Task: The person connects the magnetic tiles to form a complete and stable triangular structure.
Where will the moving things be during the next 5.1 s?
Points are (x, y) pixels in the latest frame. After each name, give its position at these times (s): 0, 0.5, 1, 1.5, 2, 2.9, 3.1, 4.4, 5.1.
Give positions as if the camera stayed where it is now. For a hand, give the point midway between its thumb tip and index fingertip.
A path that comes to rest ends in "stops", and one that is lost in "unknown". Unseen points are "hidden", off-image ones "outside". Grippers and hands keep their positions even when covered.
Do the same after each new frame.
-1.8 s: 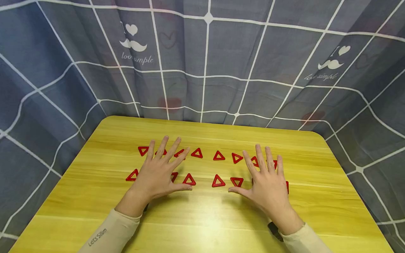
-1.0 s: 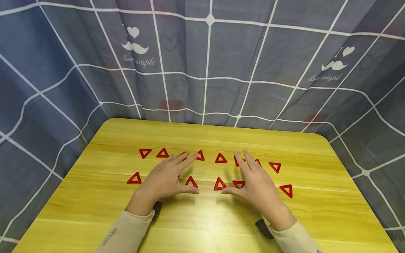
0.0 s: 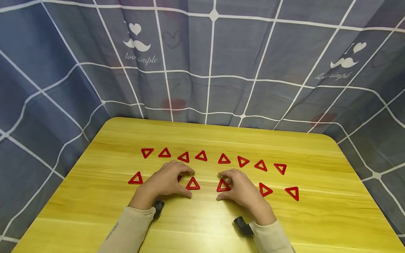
red triangular magnetic tile: (193, 185) (193, 185) (193, 184) (198, 188) (203, 187) (205, 187) stops
red triangular magnetic tile: (223, 186) (223, 186) (222, 186) (222, 187) (220, 186) (218, 184) (216, 183) (211, 185) (211, 185)
left hand: (192, 187) (191, 187) (191, 187) (197, 190) (202, 189) (204, 189) (204, 189) (186, 184) (175, 183)
right hand: (216, 188) (218, 188) (218, 188) (215, 190) (215, 190) (214, 187) (212, 187) (208, 189) (208, 189)

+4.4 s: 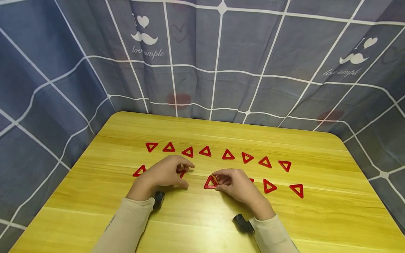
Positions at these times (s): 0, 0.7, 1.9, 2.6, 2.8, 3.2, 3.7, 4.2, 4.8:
red triangular magnetic tile: (215, 180) (215, 180) (214, 180) (213, 181) (213, 181) (212, 181) (212, 181) (211, 180) (207, 183)
red triangular magnetic tile: (181, 174) (179, 174) (205, 180) (206, 182) (206, 182) (205, 182) stops
left hand: (190, 179) (179, 178) (204, 185) (207, 186) (207, 185) (204, 187) (204, 187) (207, 186) (207, 185)
right hand: (212, 184) (212, 184) (212, 185) (211, 186) (211, 186) (211, 186) (211, 187) (211, 184) (230, 179)

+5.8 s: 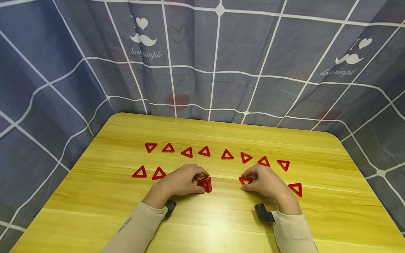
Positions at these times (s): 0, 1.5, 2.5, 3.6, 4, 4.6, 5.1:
red triangular magnetic tile: (205, 186) (208, 185) (210, 186) (212, 184) (217, 182) (225, 179) (230, 178)
red triangular magnetic tile: (206, 182) (208, 182) (210, 182) (212, 182) (218, 179) (226, 176) (231, 176)
red triangular magnetic tile: (202, 183) (205, 184) (208, 184) (210, 184) (215, 181) (223, 179) (229, 178)
red triangular magnetic tile: (246, 181) (219, 182) (215, 183) (216, 183) (221, 181) (230, 178) (235, 178)
left hand: (205, 186) (207, 186) (207, 185) (202, 185) (190, 176) (160, 171) (156, 173)
right hand: (241, 185) (216, 185) (212, 186) (211, 184) (217, 181) (226, 179) (236, 174)

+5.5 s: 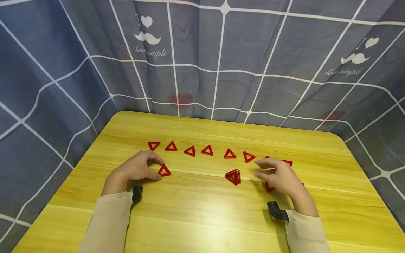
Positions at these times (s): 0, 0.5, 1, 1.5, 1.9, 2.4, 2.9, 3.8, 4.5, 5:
red triangular magnetic tile: (164, 171) (184, 170) (204, 180) (205, 181) (206, 182) (207, 182) (208, 185) stops
red triangular magnetic tile: (269, 187) (269, 187) (269, 187) (269, 183) (269, 181) (263, 175) (254, 170) (226, 179) (217, 183) (214, 184)
left hand: (160, 172) (180, 173) (200, 182) (202, 184) (203, 184) (205, 183) (206, 185) (207, 186) (208, 187) (208, 189)
right hand: (255, 171) (266, 181) (269, 187) (267, 188) (265, 186) (259, 179) (252, 172) (223, 183) (214, 187) (211, 189)

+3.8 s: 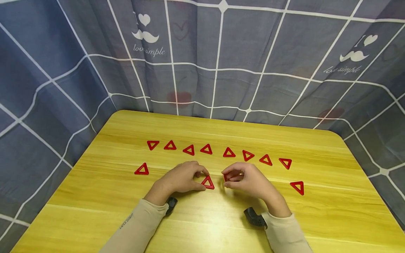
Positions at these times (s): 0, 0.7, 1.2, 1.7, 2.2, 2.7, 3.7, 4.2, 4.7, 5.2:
red triangular magnetic tile: (225, 177) (216, 182) stops
red triangular magnetic tile: (142, 169) (142, 169) (142, 169) (142, 169) (142, 169) (142, 169) (150, 166) (186, 168) (202, 177) (205, 179)
left hand: (206, 184) (208, 186) (207, 188) (205, 187) (184, 171) (151, 169) (151, 170) (187, 171) (203, 181) (206, 183)
right hand: (222, 182) (213, 186) stops

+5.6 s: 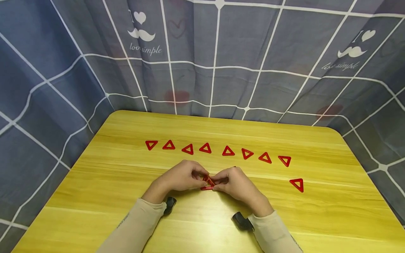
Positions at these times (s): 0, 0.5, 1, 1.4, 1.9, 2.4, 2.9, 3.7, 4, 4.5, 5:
right hand: (209, 187) (210, 186) (211, 186) (214, 183) (226, 177) (246, 172) (269, 170) (291, 182) (294, 185) (295, 186) (290, 184)

